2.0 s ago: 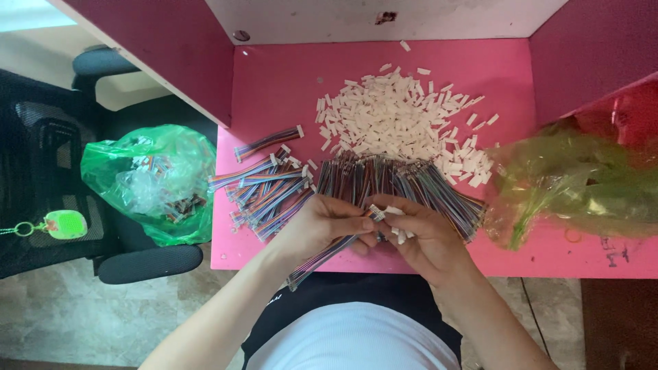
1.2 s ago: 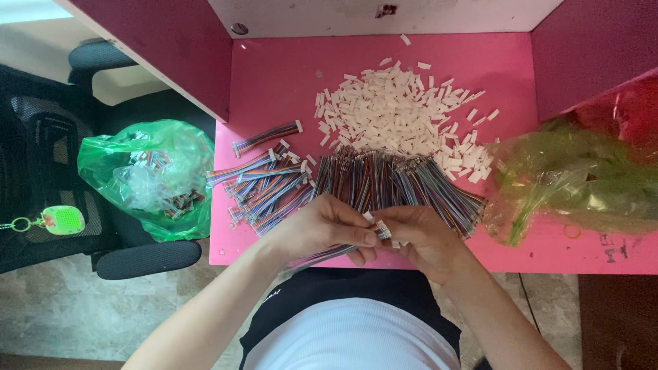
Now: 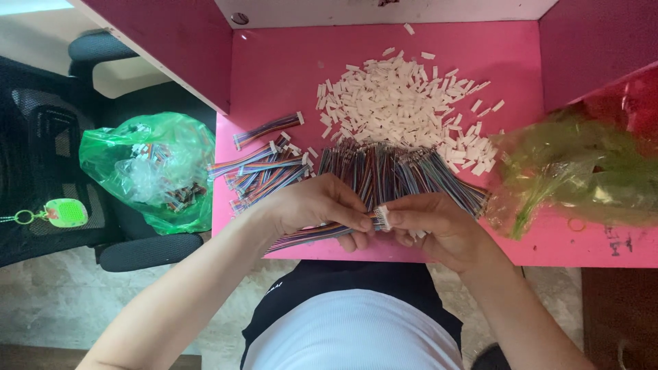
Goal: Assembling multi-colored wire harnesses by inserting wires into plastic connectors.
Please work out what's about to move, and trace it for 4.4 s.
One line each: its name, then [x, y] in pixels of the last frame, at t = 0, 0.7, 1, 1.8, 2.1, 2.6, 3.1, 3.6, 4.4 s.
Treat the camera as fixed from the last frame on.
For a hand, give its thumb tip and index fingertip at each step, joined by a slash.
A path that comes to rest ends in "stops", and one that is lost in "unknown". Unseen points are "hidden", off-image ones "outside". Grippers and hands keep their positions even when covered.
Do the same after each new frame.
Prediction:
multi-colored wire harness bundle: [321, 232] [325, 237] [324, 235] [333, 237] [335, 236] [340, 244] [331, 239] [328, 244] [320, 239]
left hand: [368, 226]/[367, 233] [373, 228]/[371, 234] [372, 225]/[371, 233] [375, 210]/[381, 215] [376, 207]/[382, 213] [383, 212]/[390, 222] [373, 211]/[381, 218] [371, 227]/[373, 239] [367, 232]/[364, 243]
right hand: [395, 216]/[383, 210] [400, 218]/[390, 211] [399, 220]/[390, 215] [401, 203]/[389, 204] [404, 195]/[392, 202] [395, 196]/[388, 211] [394, 214]/[382, 193] [400, 214]/[385, 202] [395, 222]/[383, 215]

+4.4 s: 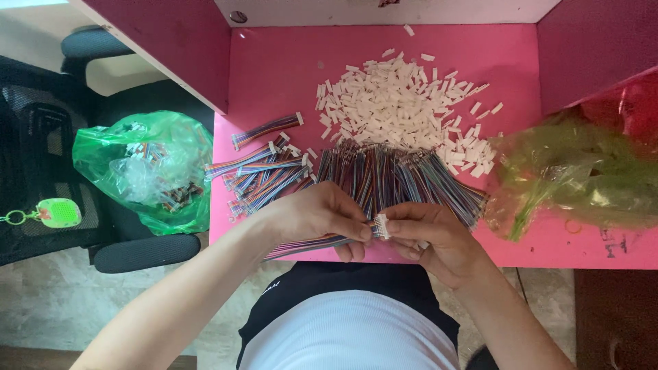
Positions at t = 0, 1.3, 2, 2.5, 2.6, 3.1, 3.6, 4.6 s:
multi-colored wire harness bundle: [321, 242] [344, 232] [290, 180] hidden hidden hidden hidden hidden
handful of white plastic connectors: [417, 243] [406, 225] [443, 184] hidden hidden hidden hidden hidden
handful of white plastic connectors: hidden hidden hidden hidden hidden [428, 88] [427, 120] [392, 232]
left hand: [368, 235]/[365, 246] [364, 231]/[356, 245] [305, 151]/[300, 152] [293, 170]/[287, 155] [300, 173]/[292, 158] [399, 231]/[398, 196] [355, 182]/[359, 163] [332, 134]/[350, 138]
right hand: [396, 225]/[384, 218] [375, 232]/[372, 226] [438, 161]/[431, 166] [389, 99]/[403, 80] [382, 107]/[398, 77] [416, 62]/[411, 82] [435, 85]/[417, 94] [363, 232]/[362, 241]

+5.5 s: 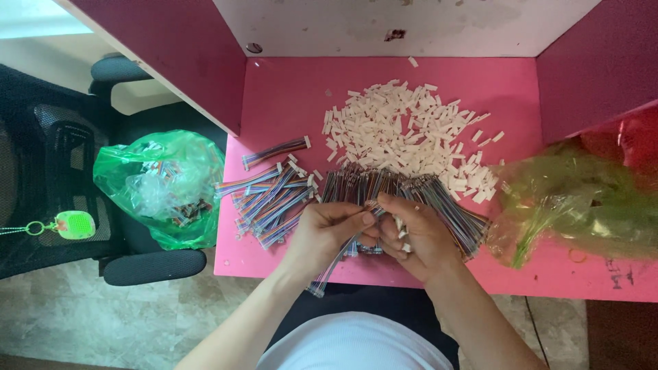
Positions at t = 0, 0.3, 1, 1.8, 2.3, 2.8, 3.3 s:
multi-colored wire harness bundle: [342, 250] [339, 251] [338, 251] [334, 261] [319, 258] [318, 256] [316, 254]
handful of white plastic connectors: [402, 234] [399, 237] [401, 243] [400, 242] [413, 249] stops
left hand: [369, 216]/[376, 222] [367, 217]/[378, 223] [362, 219]/[370, 222] [366, 236]/[375, 240] [359, 246]/[360, 254] [362, 242]/[361, 252] [363, 242]/[361, 251]
right hand: [389, 197]/[388, 219] [387, 196]/[367, 208] [391, 203]/[386, 221] [382, 216]/[370, 213] [390, 235]/[376, 229] stops

